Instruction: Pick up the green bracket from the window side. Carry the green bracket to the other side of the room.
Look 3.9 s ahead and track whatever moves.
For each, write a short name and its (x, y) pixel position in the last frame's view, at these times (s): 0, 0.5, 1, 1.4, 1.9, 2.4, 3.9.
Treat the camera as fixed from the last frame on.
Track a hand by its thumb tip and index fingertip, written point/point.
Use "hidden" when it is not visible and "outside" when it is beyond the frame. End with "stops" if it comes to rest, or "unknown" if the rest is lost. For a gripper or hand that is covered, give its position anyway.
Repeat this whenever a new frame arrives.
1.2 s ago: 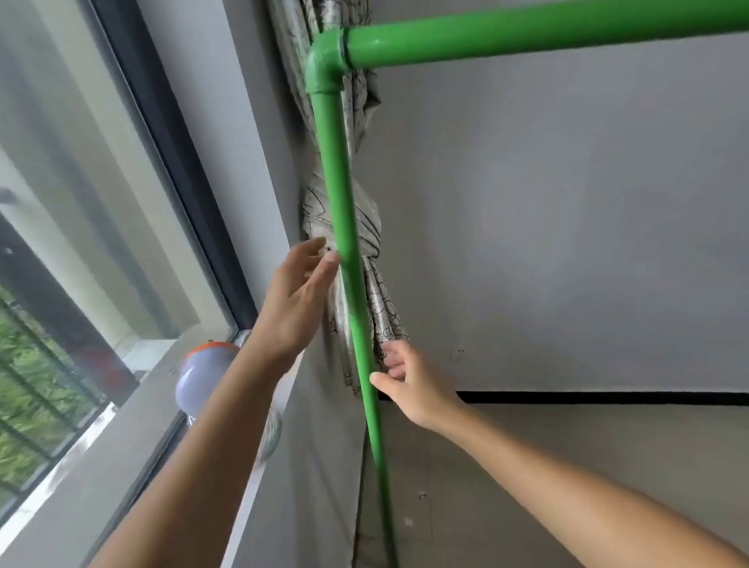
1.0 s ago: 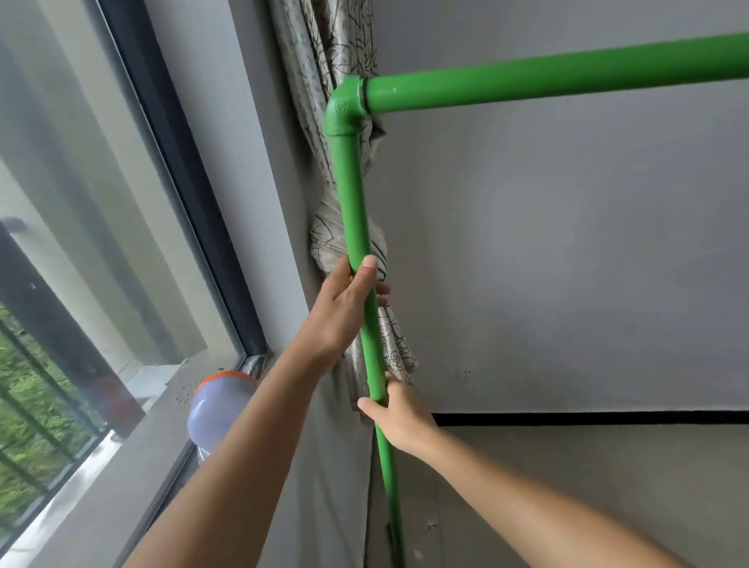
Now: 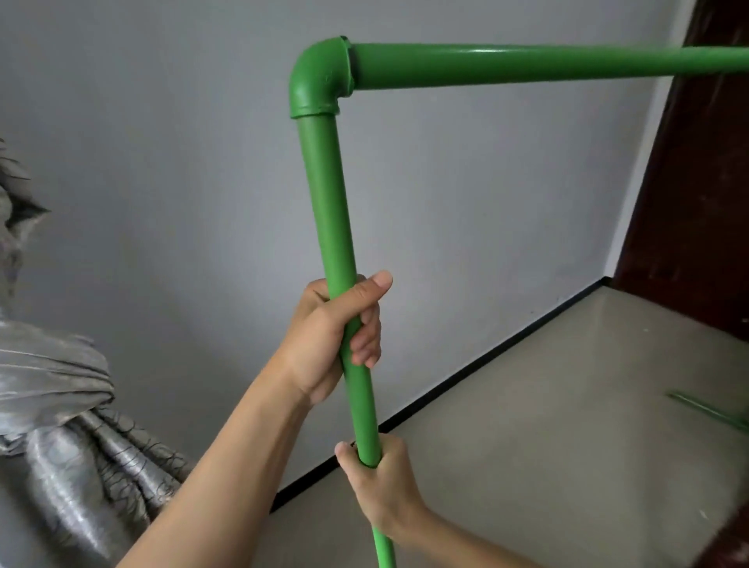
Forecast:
green pipe bracket: (328, 187) (516, 180) (584, 181) (589, 167) (617, 151) (609, 153) (503, 206)
left hand: (390, 279)/(359, 320) (515, 198)/(494, 221) (559, 178)/(542, 202) (599, 155)/(588, 174) (609, 136)/(601, 151) (602, 140)/(605, 146) (500, 209)/(501, 203)
right hand: (341, 445)/(374, 478) (454, 372)/(460, 392) (501, 331)/(509, 353) (537, 293)/(546, 311) (558, 254)/(567, 264) (561, 237)/(564, 246) (503, 252)/(504, 253)

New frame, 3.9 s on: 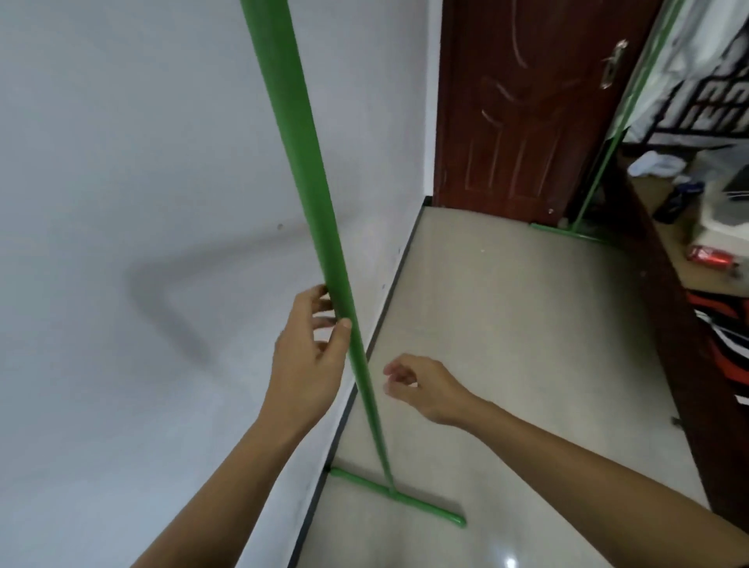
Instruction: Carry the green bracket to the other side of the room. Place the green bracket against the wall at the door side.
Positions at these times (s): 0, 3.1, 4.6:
green pipe bracket: (322, 223) (670, 11) outside
left hand: (348, 316)/(340, 288) (598, 69)/(602, 67) outside
right hand: (383, 385)/(382, 375) (663, 56)/(663, 57) (576, 47)/(575, 50)

